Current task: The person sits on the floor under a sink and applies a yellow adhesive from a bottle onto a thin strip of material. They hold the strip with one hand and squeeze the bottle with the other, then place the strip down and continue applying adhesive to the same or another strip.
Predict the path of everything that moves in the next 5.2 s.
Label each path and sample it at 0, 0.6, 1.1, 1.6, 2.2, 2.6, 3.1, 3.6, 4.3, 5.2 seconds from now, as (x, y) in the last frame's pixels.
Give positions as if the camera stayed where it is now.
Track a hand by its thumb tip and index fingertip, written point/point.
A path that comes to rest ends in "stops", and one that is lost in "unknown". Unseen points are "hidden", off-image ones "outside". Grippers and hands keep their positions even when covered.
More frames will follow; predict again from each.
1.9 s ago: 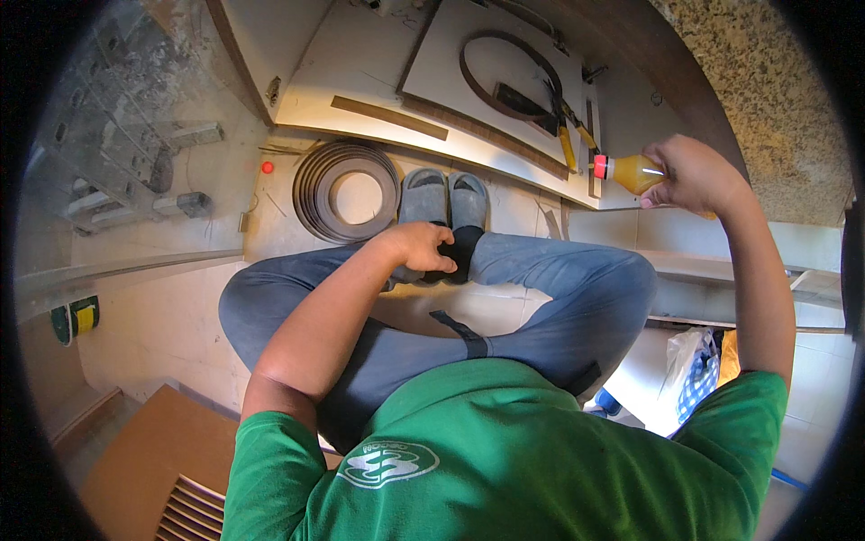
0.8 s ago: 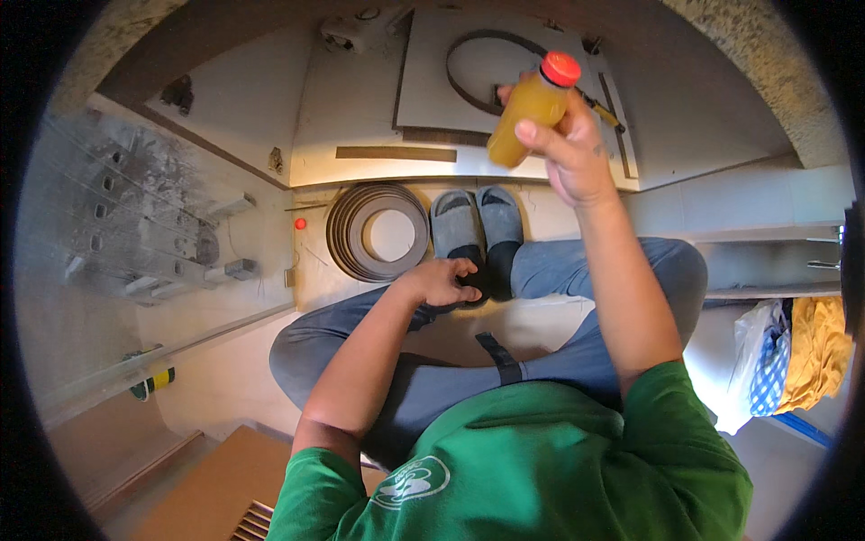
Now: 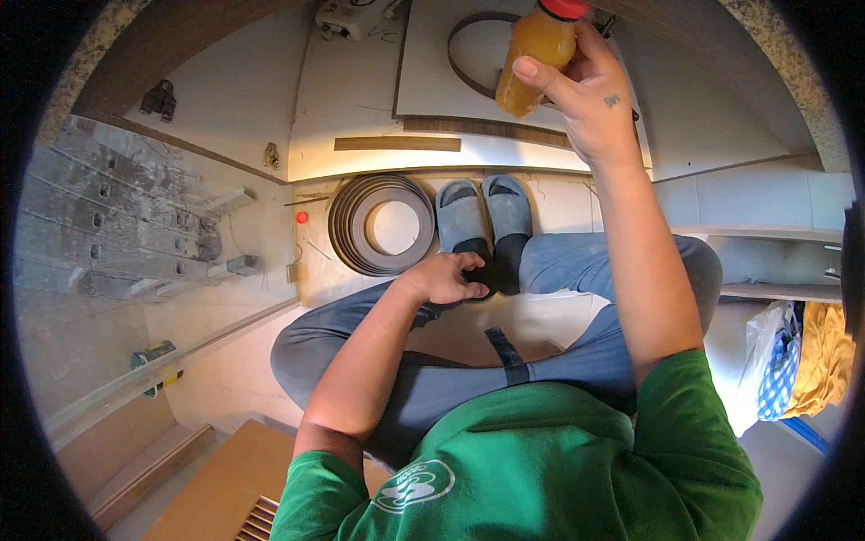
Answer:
yellow adhesive bottle with red cap: (538, 54) (495, 50) (489, 52) (503, 62) (427, 60) (469, 46) (546, 55) (511, 51) (536, 63) (407, 61)
right hand: (516, 66)/(533, 21) (473, 54)/(491, 11) (470, 61)/(487, 16) (483, 70)/(499, 33) (401, 79)/(418, 32) (441, 48)/(460, 10) (532, 50)/(549, 20) (497, 49)/(515, 18) (517, 52)/(535, 26) (386, 65)/(408, 29)

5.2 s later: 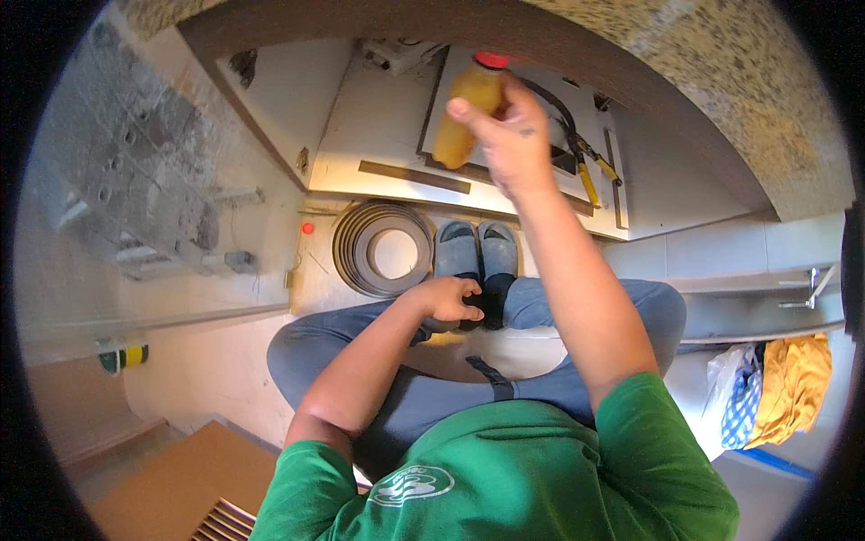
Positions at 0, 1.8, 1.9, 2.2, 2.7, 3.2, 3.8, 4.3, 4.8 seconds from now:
yellow adhesive bottle with red cap: (469, 108) (621, 253) (621, 252) (623, 243) (640, 232) (613, 201) (591, 153) (593, 148) (593, 136)
left hand: (481, 318)/(476, 290) (451, 304)/(445, 296) (452, 306)/(446, 298) (459, 303)/(448, 294) (459, 303)/(447, 293) (453, 304)/(444, 291) stops
right hand: (457, 107)/(474, 83) (635, 285)/(637, 250) (637, 286)/(639, 249) (638, 276)/(642, 239) (647, 259)/(649, 229) (598, 214)/(597, 188) (582, 157)/(574, 142) (580, 150)/(577, 135) (580, 142)/(584, 118)

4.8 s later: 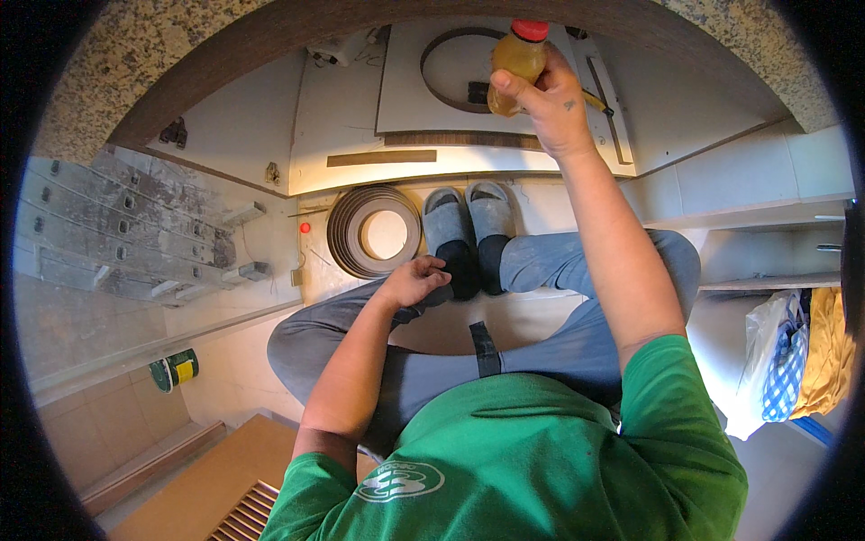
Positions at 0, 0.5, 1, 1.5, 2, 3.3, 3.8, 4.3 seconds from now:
yellow adhesive bottle with red cap: (516, 66) (488, 65) (482, 63) (484, 72) (455, 71) (527, 68) (432, 66) (435, 75)
right hand: (493, 79)/(505, 49) (463, 79)/(479, 48) (459, 73)/(470, 42) (459, 77)/(476, 46) (422, 85)/(441, 51) (504, 66)/(521, 39) (404, 82)/(424, 46) (405, 91)/(423, 60)

